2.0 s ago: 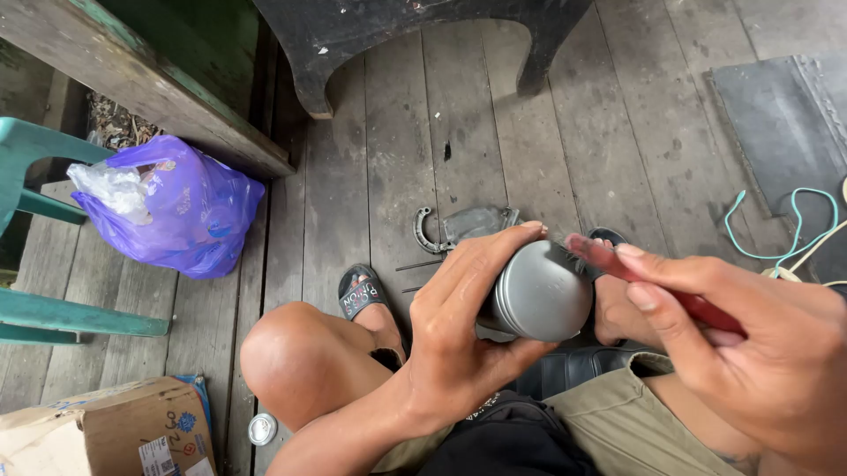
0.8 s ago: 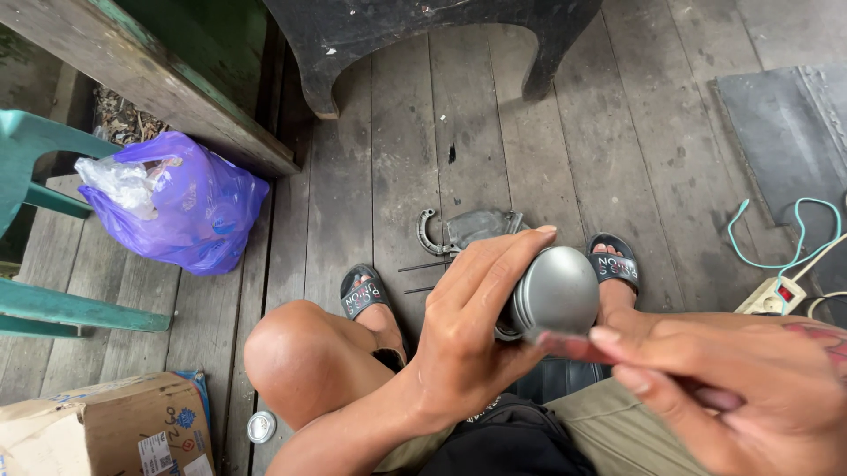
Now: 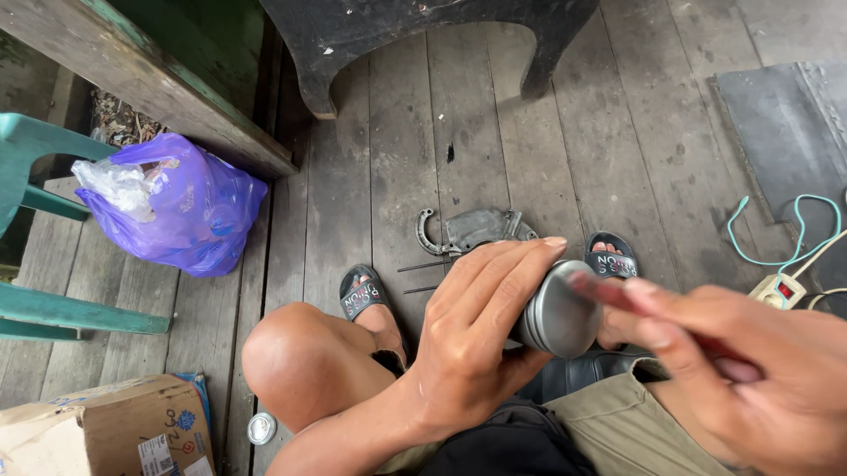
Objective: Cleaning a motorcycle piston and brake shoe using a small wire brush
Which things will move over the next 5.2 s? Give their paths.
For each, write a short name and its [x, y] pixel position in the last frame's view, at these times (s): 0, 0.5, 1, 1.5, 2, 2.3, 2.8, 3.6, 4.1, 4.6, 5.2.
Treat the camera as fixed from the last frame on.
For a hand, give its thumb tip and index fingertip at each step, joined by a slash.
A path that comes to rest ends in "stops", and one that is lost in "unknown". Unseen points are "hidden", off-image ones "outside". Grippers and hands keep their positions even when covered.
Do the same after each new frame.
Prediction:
silver motorcycle piston: [555, 309] [549, 302] [547, 304] [518, 314] [514, 310] [509, 318] [496, 340] [539, 290] [556, 282] [529, 279] [517, 265]
small red-handled wire brush: [658, 312] [619, 374] [645, 330] [605, 348] [600, 374] [616, 350] [642, 350] [620, 315] [639, 285] [646, 300] [636, 309]
left hand: [568, 335]/[559, 248] [560, 348]/[552, 244] [562, 341]/[546, 243] [499, 269]/[556, 255] [489, 249]/[570, 255] [481, 257]/[572, 260] [453, 272]/[579, 282] [569, 326]/[510, 196] [556, 309]/[537, 237] [568, 312]/[516, 222] [478, 245]/[548, 252]
right hand: [649, 330]/[634, 295] [618, 381]/[601, 358] [632, 331]/[615, 293] [606, 353]/[608, 358] [598, 373]/[581, 367] [615, 353]/[603, 335] [647, 356]/[627, 330] [620, 322]/[606, 299] [627, 295]/[629, 257] [633, 306]/[639, 274] [631, 310]/[631, 291]

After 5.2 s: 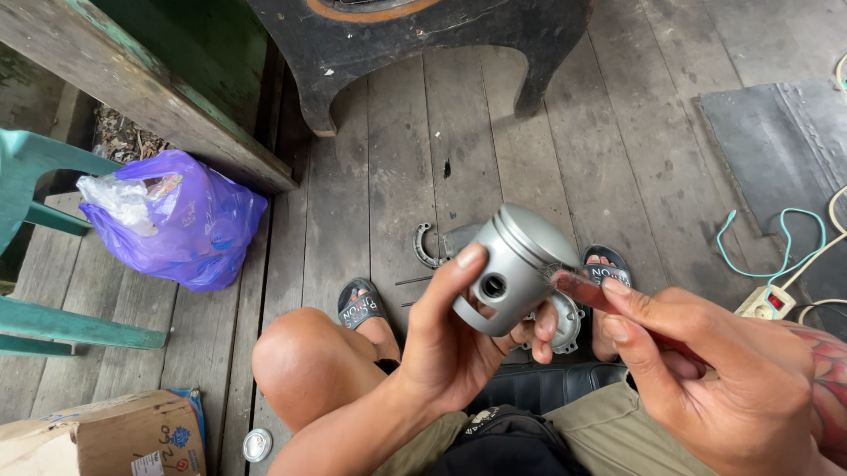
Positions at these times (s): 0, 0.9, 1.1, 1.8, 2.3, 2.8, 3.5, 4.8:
silver motorcycle piston: [513, 270] [536, 290] [548, 295] [533, 297] [509, 274] [513, 271] [486, 280] [511, 313]
small red-handled wire brush: [627, 312] [642, 324] [649, 317] [650, 319] [637, 322] [623, 319] [647, 327] [626, 286]
left hand: [476, 250]/[543, 257] [555, 304]/[503, 250] [548, 301]/[538, 263] [553, 312]/[498, 249] [539, 305]/[476, 247] [484, 258]/[542, 278] [443, 289]/[535, 276] [461, 332]/[560, 319]
right hand: [623, 314]/[622, 295] [620, 323]/[627, 307] [630, 322]/[642, 295] [626, 325]/[640, 301] [619, 323]/[631, 303] [609, 320]/[615, 298] [644, 333]/[625, 307] [606, 293]/[608, 262]

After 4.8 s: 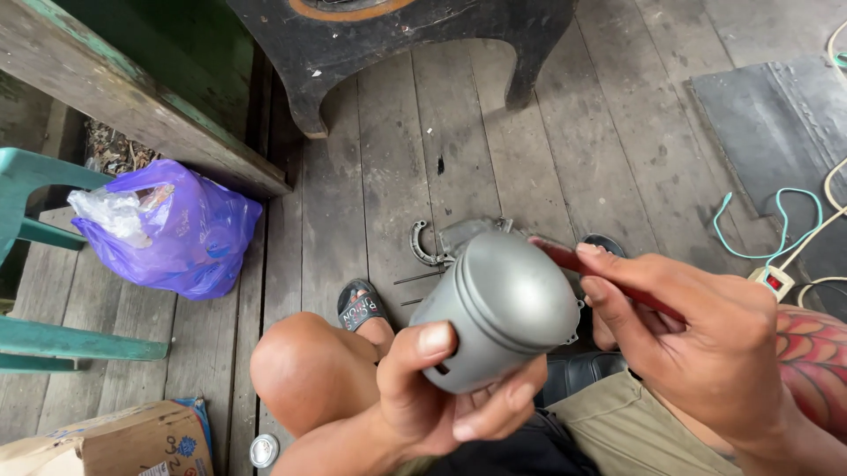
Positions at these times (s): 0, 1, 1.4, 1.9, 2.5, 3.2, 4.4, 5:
silver motorcycle piston: [494, 311] [532, 295] [536, 297] [506, 272] [514, 274] [512, 273] [520, 281] [487, 253]
small red-handled wire brush: [609, 279] [629, 298] [631, 296] [629, 303] [629, 296] [627, 300] [624, 298] [599, 299]
left hand: [443, 332]/[543, 315] [509, 296]/[520, 276] [511, 296]/[521, 278] [494, 328]/[472, 254] [495, 283]/[502, 259] [490, 306]/[488, 258] [539, 305]/[487, 256] [495, 272]/[510, 245]
right hand: [589, 286]/[590, 255] [611, 304]/[612, 271] [618, 298]/[624, 266] [619, 301]/[616, 283] [621, 305]/[615, 269] [612, 304]/[608, 271] [612, 299]/[611, 272] [602, 308]/[590, 278]

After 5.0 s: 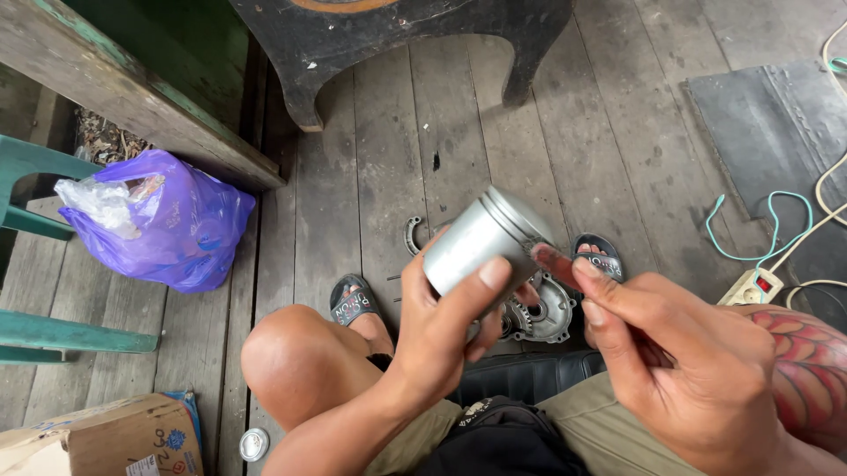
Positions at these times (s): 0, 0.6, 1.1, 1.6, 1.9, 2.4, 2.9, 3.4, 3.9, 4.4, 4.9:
silver motorcycle piston: [486, 249] [464, 273] [505, 273] [542, 291] [535, 286] [484, 266] [505, 265] [486, 268] [507, 281] [496, 275] [506, 282]
small red-handled wire brush: [598, 296] [595, 266] [637, 305] [647, 294] [641, 295] [624, 297] [593, 304] [595, 285] [602, 306] [605, 278] [596, 304]
left hand: [493, 268]/[509, 241] [394, 258]/[507, 270] [548, 327]/[484, 245] [529, 306]/[517, 266] [541, 317]/[498, 266] [527, 304]/[455, 238] [468, 267]/[529, 293] [435, 270]/[526, 280] [466, 285]/[546, 302] [451, 282]/[534, 288] [462, 286]/[544, 327]
right hand: [601, 305]/[589, 274] [601, 281]/[579, 247] [631, 306]/[642, 276] [633, 295]/[649, 261] [631, 299]/[642, 270] [605, 304]/[615, 284] [580, 309]/[587, 293] [596, 299]/[598, 273] [591, 321]/[593, 298] [598, 298]/[600, 227] [579, 326]/[564, 272]

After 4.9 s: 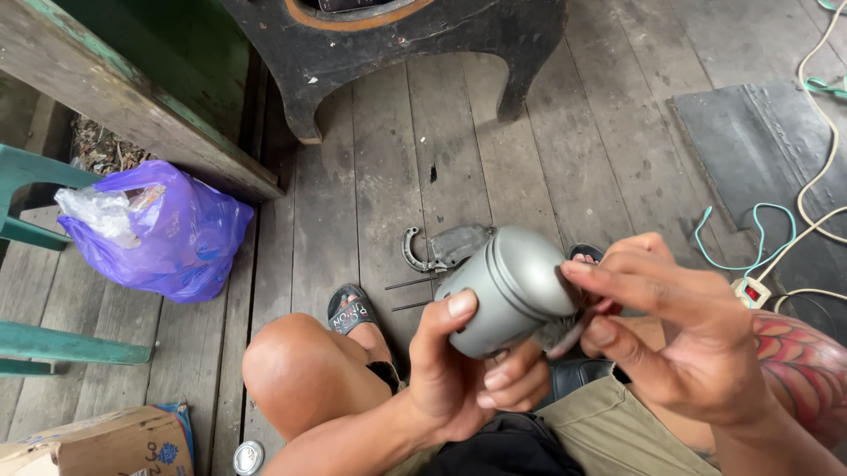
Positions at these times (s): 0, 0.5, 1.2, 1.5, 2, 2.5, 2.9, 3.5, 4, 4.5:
silver motorcycle piston: [508, 290] [494, 282] [499, 284] [504, 285] [488, 281] [511, 306] [532, 297] [498, 270] [496, 268] [528, 307]
small red-handled wire brush: [597, 312] [596, 288] [590, 299] [593, 301] [591, 275] [606, 301] [618, 294] [609, 306] [592, 328] [607, 339]
left hand: [466, 293]/[546, 334] [448, 288]/[533, 295] [460, 290]/[537, 297] [468, 289]/[540, 303] [452, 284]/[529, 289] [547, 329]/[475, 274] [520, 299]/[508, 285] [494, 313]/[511, 266] [476, 274]/[516, 303] [546, 332]/[492, 279]
right hand: [580, 334]/[565, 280] [582, 306]/[568, 272] [575, 317]/[560, 273] [578, 321]/[567, 267] [579, 296]/[576, 233] [586, 322]/[577, 265] [605, 317]/[585, 256] [588, 326]/[583, 263] [575, 335]/[579, 253] [607, 349]/[575, 267]

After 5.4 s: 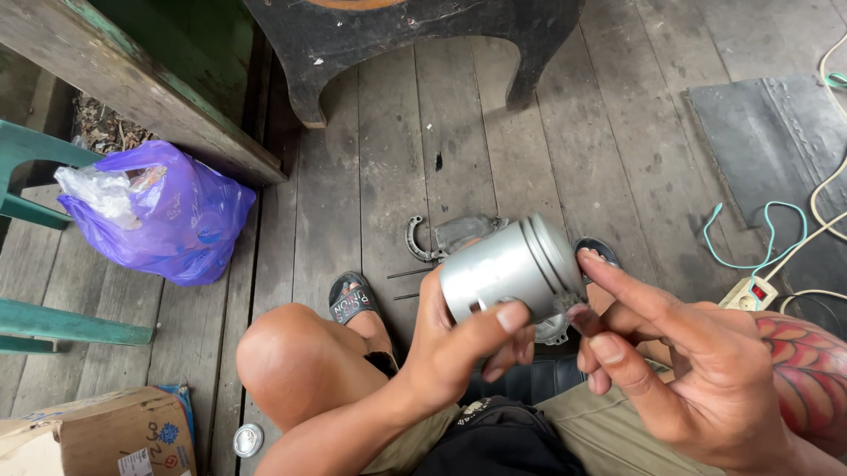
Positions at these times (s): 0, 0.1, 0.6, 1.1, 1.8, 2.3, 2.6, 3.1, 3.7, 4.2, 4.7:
silver motorcycle piston: [511, 274] [515, 289] [524, 304] [543, 316] [542, 304] [519, 289] [547, 301] [517, 287] [535, 297] [536, 289] [528, 289]
small red-handled wire brush: [605, 338] [608, 338] [629, 346] [635, 344] [630, 333] [623, 344] [631, 337] [622, 333] [617, 329] [624, 312] [603, 344]
left hand: [510, 311]/[526, 278] [536, 338]/[507, 272] [550, 335]/[498, 276] [555, 354]/[502, 286] [550, 342]/[504, 275] [541, 340]/[502, 265] [535, 351]/[518, 281] [545, 333]/[498, 257] [529, 338]/[513, 282] [537, 322]/[502, 270] [536, 326]/[488, 263]
right hand: [596, 347]/[589, 266] [600, 346]/[587, 264] [622, 358]/[592, 268] [636, 359]/[606, 276] [634, 347]/[599, 265] [624, 359]/[596, 262] [634, 346]/[597, 262] [622, 346]/[590, 260] [611, 341]/[585, 261] [625, 332]/[621, 281] [607, 362]/[592, 320]

